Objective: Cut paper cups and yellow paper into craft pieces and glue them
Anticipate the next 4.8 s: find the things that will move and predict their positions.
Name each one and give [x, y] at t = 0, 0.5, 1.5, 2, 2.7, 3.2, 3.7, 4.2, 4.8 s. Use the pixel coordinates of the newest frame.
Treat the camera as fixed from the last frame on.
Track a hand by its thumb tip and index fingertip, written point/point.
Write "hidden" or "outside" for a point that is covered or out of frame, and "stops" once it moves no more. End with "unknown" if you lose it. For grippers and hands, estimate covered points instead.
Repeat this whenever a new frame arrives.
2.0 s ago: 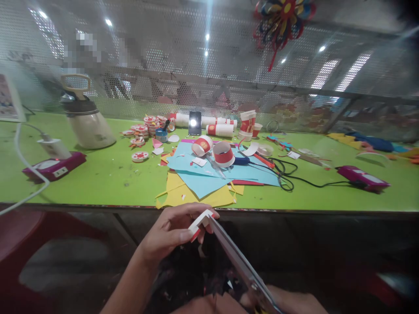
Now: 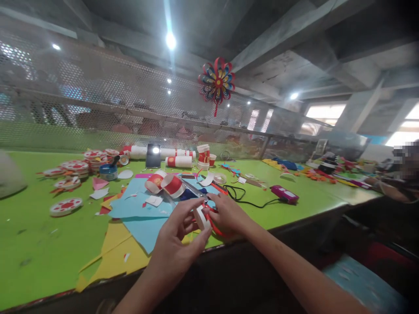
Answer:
white paper cup bottom with red trim: [202, 218] [182, 222] [176, 226] [183, 239] [173, 247] [178, 236] [170, 250] [157, 259] [160, 266]
left hand: [211, 227]/[206, 202] [190, 227]/[185, 207] [183, 232]/[178, 210] [193, 253]/[186, 217] [177, 261]/[180, 230] [176, 252]/[175, 224] [161, 244]/[166, 226] [142, 256]/[151, 236] [155, 273]/[160, 246]
right hand: [206, 209]/[206, 198] [206, 206]/[207, 195] [206, 217]/[204, 208] [189, 252]/[187, 251] [182, 244]/[175, 249] [184, 240]/[183, 251] [189, 252]/[181, 251] [190, 269]/[183, 269] [175, 244]/[164, 231]

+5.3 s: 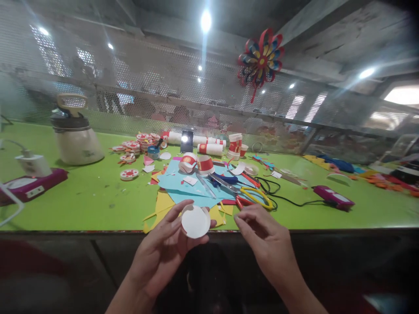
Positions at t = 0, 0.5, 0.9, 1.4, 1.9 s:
white paper cup bottom with red trim: [196, 222] [189, 198] [189, 189] [185, 192] [185, 190]
left hand: [184, 215]/[191, 203] [179, 193]/[184, 179] [179, 185]/[186, 174] [175, 187]/[186, 176] [176, 188]/[184, 180]
right hand: [237, 219]/[238, 227] [222, 217]/[218, 217] [221, 206]/[216, 204] [221, 208]/[217, 206] [220, 208]/[217, 210]

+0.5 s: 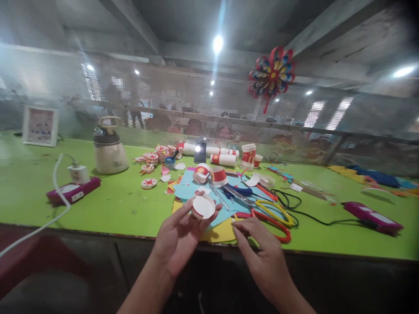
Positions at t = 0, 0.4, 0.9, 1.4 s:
white paper cup bottom with red trim: [204, 208] [204, 198] [199, 201] [199, 200]
left hand: [195, 203]/[199, 189] [194, 194]/[201, 184] [191, 196]/[201, 186] [191, 197]/[199, 190]
right hand: [237, 229]/[233, 229] [235, 217]/[230, 216] [236, 220]/[231, 218] [235, 219]/[231, 222]

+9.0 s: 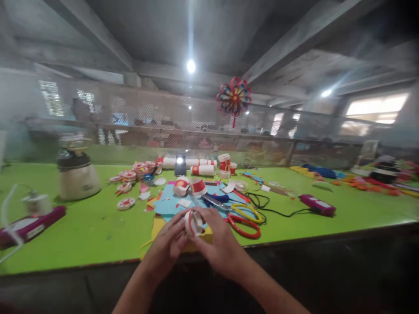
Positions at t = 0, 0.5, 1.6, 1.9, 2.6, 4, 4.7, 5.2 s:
white paper cup bottom with red trim: [193, 223] [195, 222] [194, 223] [189, 220] [184, 187] [186, 181] [171, 174] [180, 184]
left hand: [182, 224]/[189, 211] [191, 224]/[196, 210] [199, 233]/[196, 213] [188, 221]/[189, 208] [179, 184]/[186, 181] [181, 176]/[188, 180] [166, 170]/[172, 164] [178, 178]/[182, 173]
right hand: [191, 239]/[189, 213] [194, 234]/[195, 208] [197, 224]/[195, 231] [205, 219]/[201, 223] [228, 211]/[227, 216] [205, 193]/[203, 196] [203, 194]/[203, 200] [201, 196]/[204, 204]

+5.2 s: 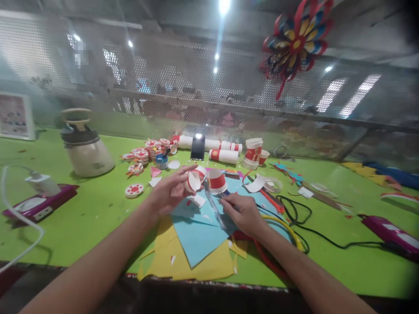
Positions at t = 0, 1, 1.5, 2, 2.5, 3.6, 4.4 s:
white paper cup bottom with red trim: [193, 181] [199, 189] [204, 189] [200, 182] [189, 174] [134, 206] [135, 208]
left hand: [191, 175]/[198, 165] [207, 190]/[205, 175] [211, 195]/[211, 175] [194, 174]/[203, 175] [184, 166]/[193, 165] [134, 193]/[137, 188] [172, 179]/[172, 175]

